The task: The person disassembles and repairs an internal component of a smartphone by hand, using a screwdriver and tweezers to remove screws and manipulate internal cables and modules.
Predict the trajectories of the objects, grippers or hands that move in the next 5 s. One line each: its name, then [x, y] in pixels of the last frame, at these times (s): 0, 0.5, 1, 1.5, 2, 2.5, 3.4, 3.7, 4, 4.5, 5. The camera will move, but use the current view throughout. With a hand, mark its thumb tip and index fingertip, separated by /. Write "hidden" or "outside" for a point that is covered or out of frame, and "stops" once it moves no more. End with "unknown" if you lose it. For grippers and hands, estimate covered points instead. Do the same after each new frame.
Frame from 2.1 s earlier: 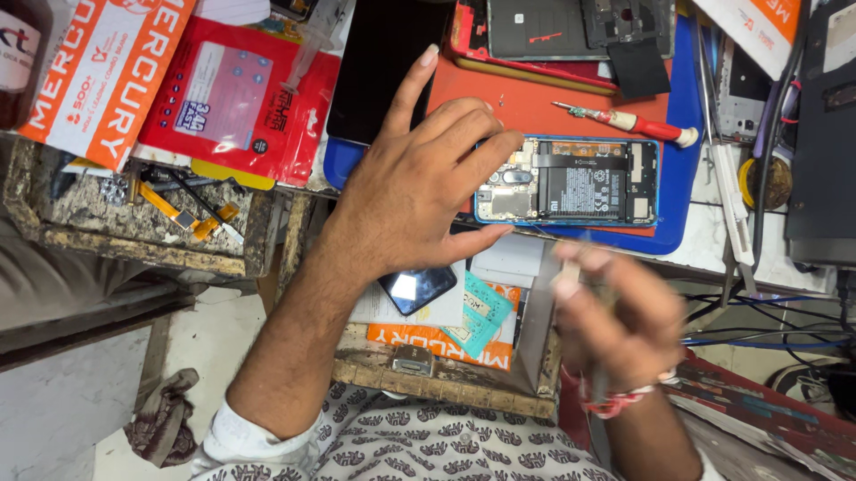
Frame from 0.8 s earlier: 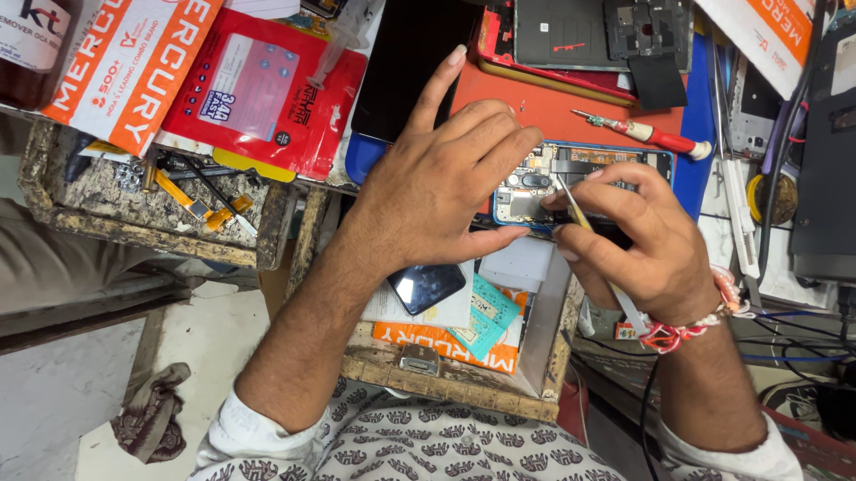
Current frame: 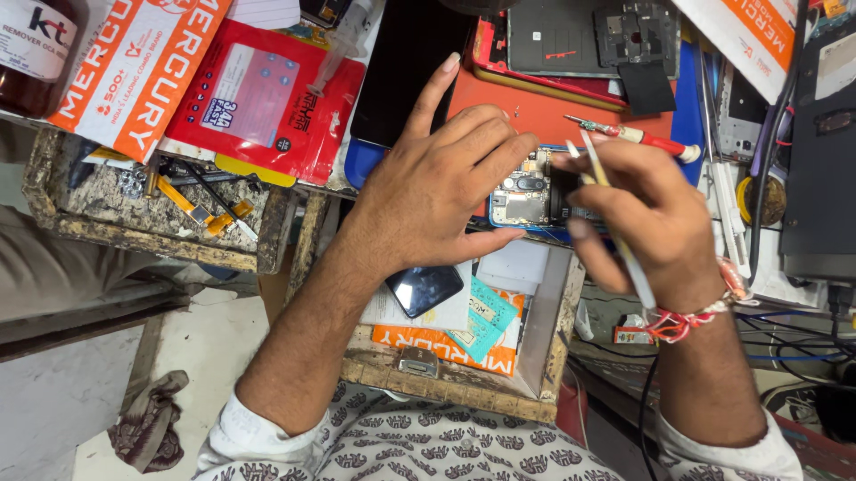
metal tweezers with yellow grip: [615, 218] [640, 253] [606, 302] [598, 295] [608, 299] [625, 299] [614, 298] [607, 300] [597, 292] [595, 295] [606, 315]
left hand: [518, 236]/[530, 139] [516, 236]/[536, 179] [527, 236]/[548, 210] [520, 241]/[555, 204] [522, 241]/[556, 207] [521, 239]/[557, 207] [523, 240]/[557, 208] [523, 240]/[557, 208] [526, 242]/[550, 201] [539, 235]/[552, 176] [543, 232]/[537, 199]
right hand: [579, 211]/[579, 199] [610, 215]/[619, 213] [569, 270]/[605, 263] [549, 255]/[592, 259] [557, 255]/[603, 262] [564, 251]/[607, 255] [567, 253]/[603, 263] [565, 257]/[599, 267] [558, 259]/[594, 278] [552, 261]/[592, 277] [571, 291]/[611, 301]

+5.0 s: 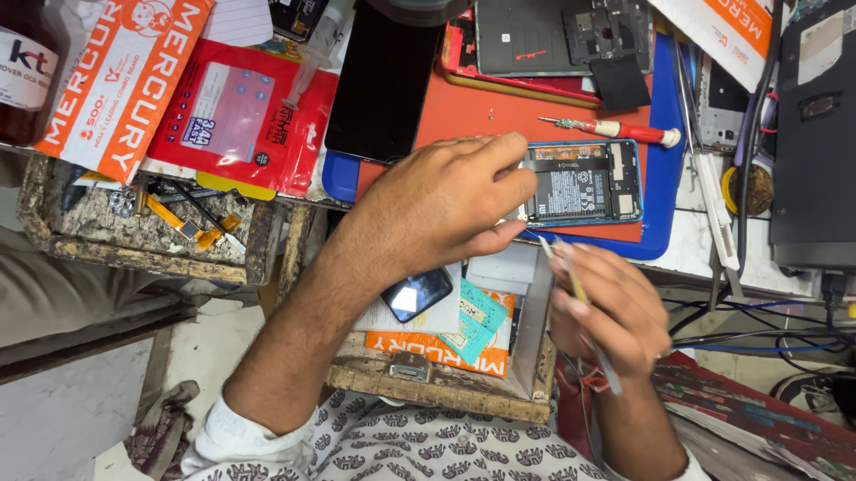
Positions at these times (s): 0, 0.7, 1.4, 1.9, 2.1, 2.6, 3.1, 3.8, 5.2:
metal tweezers with yellow grip: [584, 310] [593, 246] [597, 224] [574, 182] [576, 175] [581, 152] [629, 223] [593, 217] [555, 227]
left hand: [519, 229]/[509, 197] [514, 237]/[499, 203] [517, 238]/[497, 204] [515, 237]/[488, 209] [514, 237]/[489, 206] [515, 238]/[485, 212] [516, 248]/[479, 218] [501, 253]/[491, 221] [500, 252]/[498, 212]
right hand: [550, 288]/[588, 296] [559, 220]/[557, 217] [557, 199]/[559, 188] [544, 172]/[553, 161] [539, 160]/[551, 150] [542, 142]/[546, 107] [577, 195]/[594, 174] [561, 200]/[571, 174] [532, 235]/[530, 199]

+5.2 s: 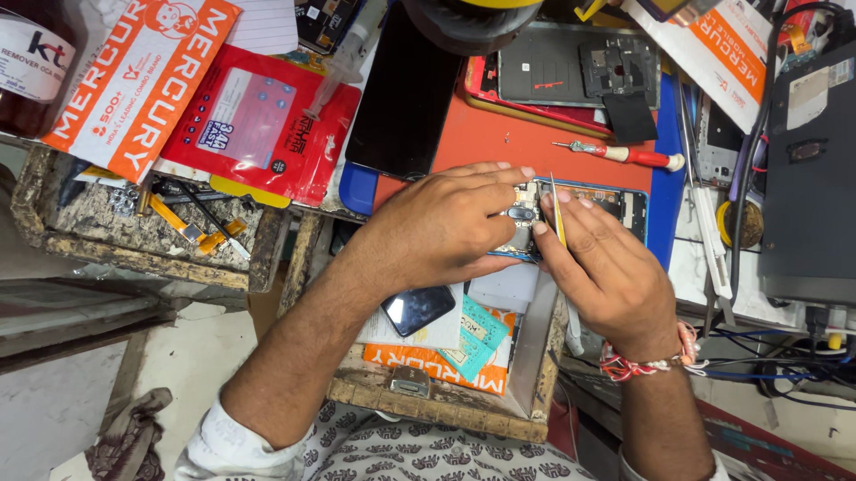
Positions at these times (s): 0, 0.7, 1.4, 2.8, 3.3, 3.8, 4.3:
metal tweezers with yellow grip: [563, 247] [571, 250] [589, 248] [629, 242] [673, 234] [638, 240] [640, 235]
left hand: [508, 269]/[508, 230] [507, 270]/[505, 231] [507, 270]/[502, 232] [518, 253]/[525, 161] [536, 257]/[551, 149] stops
right hand: [540, 254]/[541, 220] [556, 254]/[543, 220] [554, 243]/[561, 209] [603, 228]/[619, 182] [611, 233]/[581, 203] [609, 248]/[547, 210] [619, 247]/[548, 213]

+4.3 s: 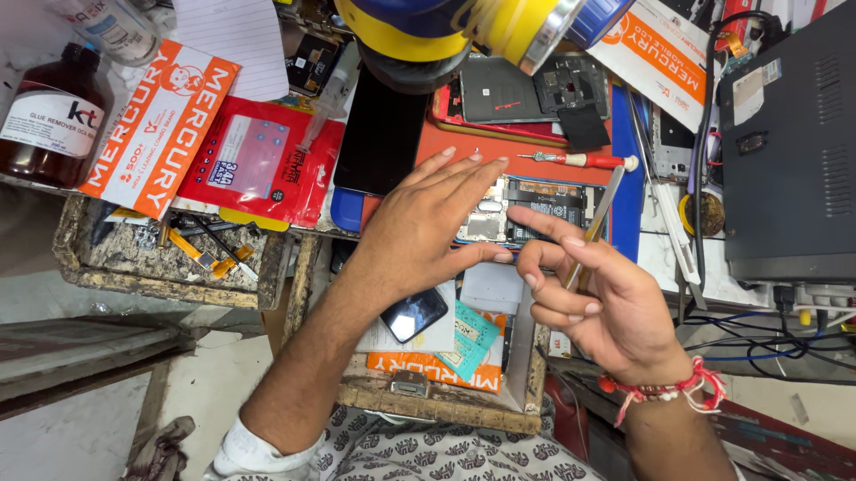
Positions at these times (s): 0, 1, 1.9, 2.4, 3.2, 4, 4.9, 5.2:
metal tweezers with yellow grip: [594, 230] [538, 207] [537, 245] [545, 256] [549, 263] stops
left hand: [506, 260]/[499, 160] [504, 248]/[511, 133] [506, 245]/[513, 129] [504, 248]/[515, 131] [505, 248]/[511, 126] [509, 248]/[514, 124] [508, 249]/[528, 123] [511, 252]/[532, 126]
right hand: [574, 242]/[514, 218] [534, 212]/[529, 182] [518, 244]/[520, 221] [521, 247]/[515, 229] [525, 249]/[522, 232] stops

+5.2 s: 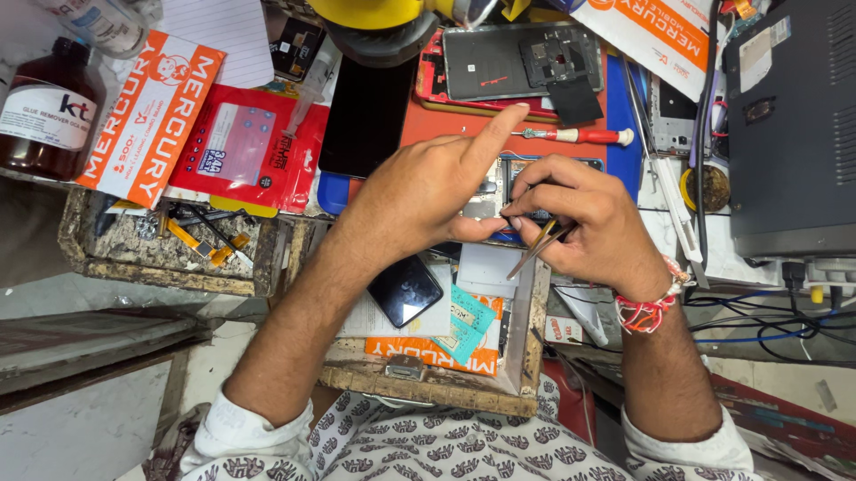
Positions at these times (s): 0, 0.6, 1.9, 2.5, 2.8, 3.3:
metal tweezers with yellow grip: [538, 246] [537, 248] [539, 243] [482, 218] [511, 183] [529, 178]
left hand: [500, 234]/[514, 101] [495, 233]/[504, 98] [485, 236]/[476, 103] [471, 241]/[467, 100] stops
right hand: [519, 227]/[517, 214] [521, 226]/[517, 214] [502, 207]/[490, 199] [471, 223]/[472, 229] [476, 215]/[453, 207] [491, 220]/[458, 207]

